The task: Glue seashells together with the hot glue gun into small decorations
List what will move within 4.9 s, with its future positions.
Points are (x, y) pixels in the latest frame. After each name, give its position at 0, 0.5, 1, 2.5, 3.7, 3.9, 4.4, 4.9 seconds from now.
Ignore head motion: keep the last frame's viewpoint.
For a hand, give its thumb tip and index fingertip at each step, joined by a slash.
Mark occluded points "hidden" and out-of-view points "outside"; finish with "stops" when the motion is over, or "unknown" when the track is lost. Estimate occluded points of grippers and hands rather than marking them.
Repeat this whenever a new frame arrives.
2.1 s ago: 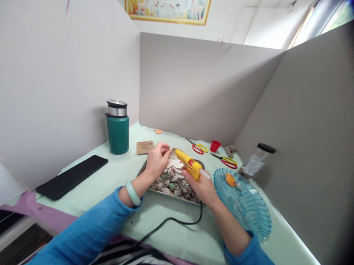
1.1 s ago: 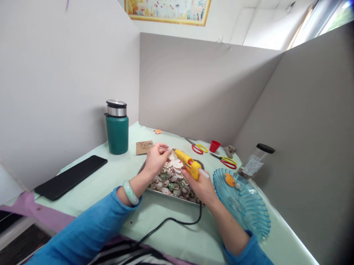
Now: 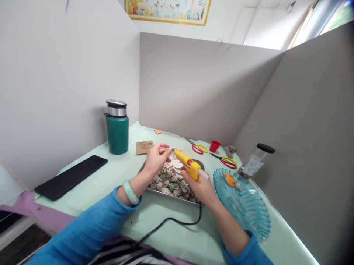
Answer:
yellow hot glue gun: (188, 163) (192, 161) (191, 161) (189, 163) (181, 177) stops
white seashell decoration: (172, 155) (172, 151) (172, 151) (170, 150) (179, 155) (183, 161) (184, 163) (183, 164)
left hand: (173, 150)/(169, 148) (171, 147)/(167, 147) (171, 147)/(168, 146) (175, 151)/(172, 146) (175, 152)/(173, 148) (179, 157)/(178, 151) (183, 160)/(181, 157) (182, 157)/(180, 160)
right hand: (183, 171)/(183, 171) (185, 168)/(185, 167) (185, 169)/(185, 167) (183, 171)/(183, 171) (187, 168)/(188, 168) (195, 162)/(194, 160) (194, 163)/(192, 166) (193, 163)/(191, 167)

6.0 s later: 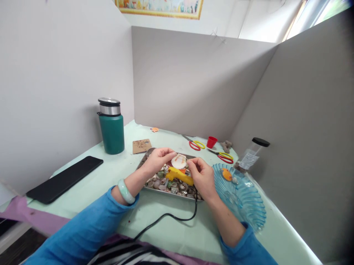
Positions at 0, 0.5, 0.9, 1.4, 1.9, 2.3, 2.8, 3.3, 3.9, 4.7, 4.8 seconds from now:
yellow hot glue gun: (178, 174) (178, 174) (178, 174) (178, 174) (178, 174) (178, 174) (177, 172) (197, 151) (191, 157) (187, 159) (187, 159)
white seashell decoration: (179, 161) (179, 161) (179, 160) (178, 161) (180, 161) (182, 162) (173, 153) (165, 145) (167, 147) stops
left hand: (177, 154)/(176, 159) (178, 153)/(178, 156) (177, 154)/(177, 157) (176, 154)/(175, 157) (177, 152)/(179, 157) (181, 164)/(180, 161) (174, 151)/(174, 153) (166, 143)/(166, 144) (169, 148)/(167, 149) (170, 147)/(170, 150) (170, 147)/(170, 149)
right hand: (189, 161)/(188, 165) (189, 161)/(188, 165) (188, 161)/(187, 166) (188, 162)/(187, 164) (190, 161)/(189, 164) (191, 160)/(190, 164) (177, 178)/(182, 173) (197, 155)/(192, 155) (184, 166)/(182, 162) (180, 169)/(178, 166) (180, 169)/(178, 166)

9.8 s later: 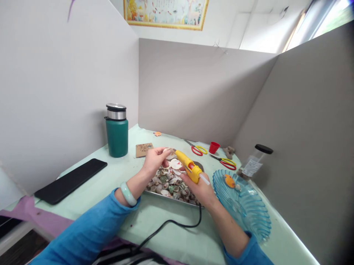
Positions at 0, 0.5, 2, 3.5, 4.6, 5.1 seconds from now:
yellow hot glue gun: (189, 165) (188, 166) (187, 166) (181, 181) stops
white seashell decoration: (170, 153) (169, 154) (169, 154) (181, 165) stops
left hand: (172, 150)/(172, 154) (174, 153)/(174, 155) (172, 153)/(172, 156) (182, 162)/(181, 160) (179, 158)/(179, 161) (182, 164)/(184, 166)
right hand: (182, 175)/(181, 171) (182, 175)/(180, 171) (181, 176)/(180, 172) (190, 166)/(188, 170) stops

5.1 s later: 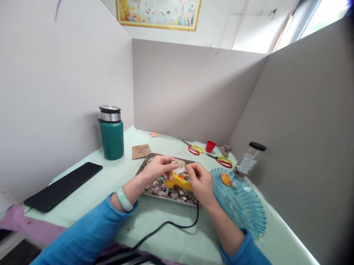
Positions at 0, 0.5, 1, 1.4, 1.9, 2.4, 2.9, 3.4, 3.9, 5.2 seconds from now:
white seashell decoration: (179, 166) (178, 166) (177, 167) (177, 168) (178, 171) (179, 173) (178, 174) (179, 175) (177, 170) (180, 168)
left hand: (179, 165)/(181, 166) (175, 158)/(176, 163) (175, 159)/(175, 165) (177, 160)/(176, 164) (181, 167)/(180, 167) (180, 167)/(181, 168) (181, 169)/(179, 170) (181, 169)/(178, 170) (176, 161)/(174, 167) (182, 172)/(180, 167)

